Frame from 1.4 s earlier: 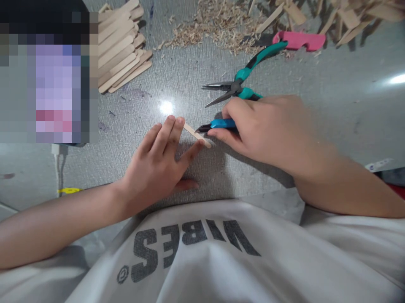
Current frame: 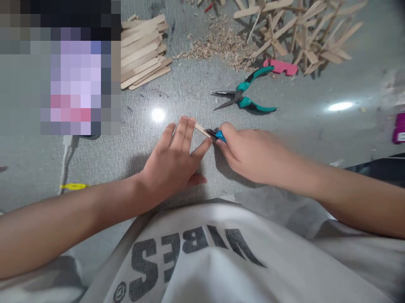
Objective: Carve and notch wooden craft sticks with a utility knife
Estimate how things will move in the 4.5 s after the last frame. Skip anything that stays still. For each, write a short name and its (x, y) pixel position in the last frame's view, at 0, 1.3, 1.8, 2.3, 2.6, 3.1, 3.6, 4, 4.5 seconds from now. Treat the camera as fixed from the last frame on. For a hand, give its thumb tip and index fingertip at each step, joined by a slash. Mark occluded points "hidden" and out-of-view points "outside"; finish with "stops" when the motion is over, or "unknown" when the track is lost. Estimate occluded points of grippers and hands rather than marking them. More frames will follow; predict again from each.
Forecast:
blue utility knife: (220, 135) (218, 133) (212, 130) (218, 125) (225, 119) (232, 132) (238, 138) (228, 133) (217, 134)
right hand: (219, 142)/(221, 144) (221, 141)/(220, 141) (208, 134)/(226, 142) (212, 118)/(234, 121) (215, 125)/(234, 123) (246, 137)/(244, 140) (226, 145)/(226, 126) (217, 137)/(230, 147) (204, 132)/(229, 151)

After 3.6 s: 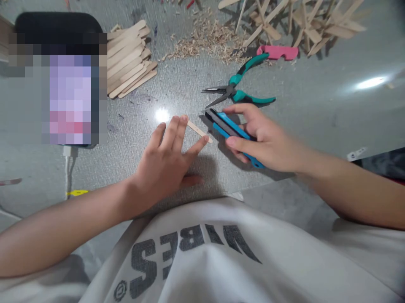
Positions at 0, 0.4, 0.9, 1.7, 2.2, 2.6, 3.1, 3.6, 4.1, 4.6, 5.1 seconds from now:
blue utility knife: (233, 135) (221, 131) (209, 133) (207, 132) (209, 132) (206, 133) (236, 139) (214, 146) (225, 148) (229, 148) (225, 147)
wooden craft stick: (196, 129) (196, 129) (191, 129) (193, 129) (194, 129) (193, 128) (191, 129) (177, 109) (185, 112) (189, 113) (190, 113)
left hand: (197, 177)/(205, 136) (195, 178)/(205, 137) (198, 174)/(203, 136) (196, 175)/(203, 137) (196, 175)/(203, 137) (198, 176)/(203, 136) (193, 174)/(200, 138) (192, 132)/(180, 117) (185, 124)/(186, 132) (188, 124)/(189, 133) (193, 123)/(187, 135)
right hand: (220, 143)/(220, 124) (210, 136)/(226, 145) (194, 132)/(223, 149) (192, 132)/(223, 147) (200, 132)/(224, 148) (191, 135)/(223, 149) (188, 126)/(219, 141) (197, 115)/(205, 151) (200, 116)/(210, 158) (201, 118)/(213, 158) (201, 118)/(213, 154)

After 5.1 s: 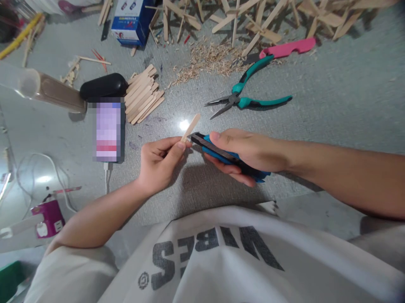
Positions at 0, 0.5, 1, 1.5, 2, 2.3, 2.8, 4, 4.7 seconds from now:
blue utility knife: (227, 157) (224, 155) (227, 161) (227, 162) (227, 162) (229, 165) (223, 164) (223, 156) (223, 159)
left hand: (190, 140)/(192, 148) (192, 139)/(193, 148) (190, 137)/(191, 146) (190, 141)/(194, 148) (188, 142)/(193, 147) (186, 145)/(192, 155) (189, 147)/(193, 157) (189, 145)/(191, 159) (191, 144)/(193, 154)
right hand: (199, 133)/(218, 164) (197, 136)/(220, 163) (201, 137)/(214, 169) (201, 137)/(213, 169) (200, 137)/(212, 168) (201, 138)/(212, 171) (197, 138)/(217, 170) (203, 125)/(209, 162) (199, 129)/(206, 161)

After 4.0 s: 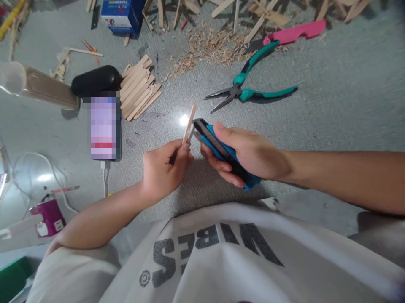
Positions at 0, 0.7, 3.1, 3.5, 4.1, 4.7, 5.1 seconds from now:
blue utility knife: (224, 152) (223, 156) (239, 91) (235, 91) (256, 83) (245, 103) (224, 126)
wooden craft stick: (189, 124) (187, 122) (200, 130) (198, 133) (204, 126) (203, 130) (194, 124)
right hand: (202, 120)/(209, 159) (198, 125)/(206, 158) (200, 108)/(220, 98) (199, 109)/(220, 99) (210, 100)/(225, 98) (212, 117)/(221, 118) (212, 157)/(211, 126)

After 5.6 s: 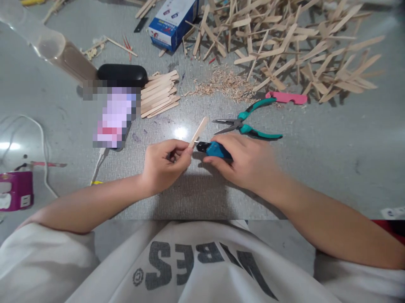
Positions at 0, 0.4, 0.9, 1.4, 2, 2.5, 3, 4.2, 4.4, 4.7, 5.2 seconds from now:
blue utility knife: (216, 151) (216, 150) (215, 152) (216, 149) (227, 142) (221, 173) (213, 165) (219, 151) (216, 153) (215, 152) (212, 151)
wooden craft stick: (198, 133) (196, 134) (196, 135) (197, 135) (196, 134) (208, 151) (207, 149) (196, 150) stops
left hand: (189, 149)/(191, 155) (189, 150)/(189, 158) (189, 150)/(189, 158) (191, 151)/(190, 159) (189, 149)/(187, 158) (198, 166)/(199, 173) (193, 167)/(198, 171) (201, 163)/(202, 138) (202, 163)/(203, 139) (200, 162)/(204, 140) (199, 161)/(204, 142)
right hand: (203, 160)/(210, 145) (204, 157)/(212, 144) (202, 160)/(209, 148) (202, 157)/(210, 147) (211, 151)/(217, 140) (209, 164)/(201, 157) (208, 161)/(203, 161) (210, 154)/(215, 156) (209, 154)/(216, 158) (208, 154)/(215, 156) (207, 154)/(214, 154)

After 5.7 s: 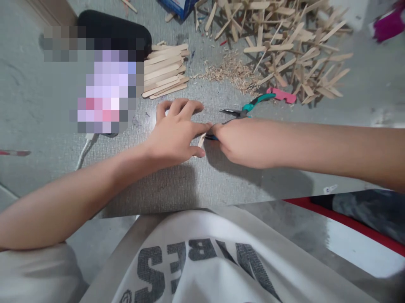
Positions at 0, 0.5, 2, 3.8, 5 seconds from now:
blue utility knife: (213, 137) (214, 133) (219, 141) (214, 132) (225, 136)
right hand: (217, 143)/(219, 146) (214, 141)/(215, 145) (210, 146)/(213, 151) (215, 141)/(226, 146) (211, 145)/(226, 155)

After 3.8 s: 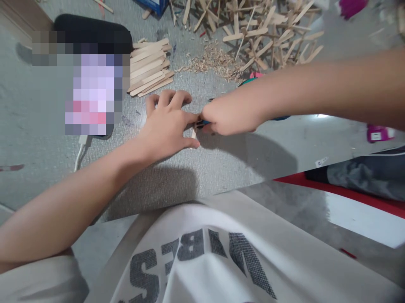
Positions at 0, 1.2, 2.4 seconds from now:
blue utility knife: (205, 123) (216, 125) (216, 130)
left hand: (199, 141)/(196, 127) (197, 144)/(198, 127) (206, 148)/(199, 123)
right hand: (208, 131)/(219, 134) (204, 136)/(219, 144) (205, 136)/(216, 140)

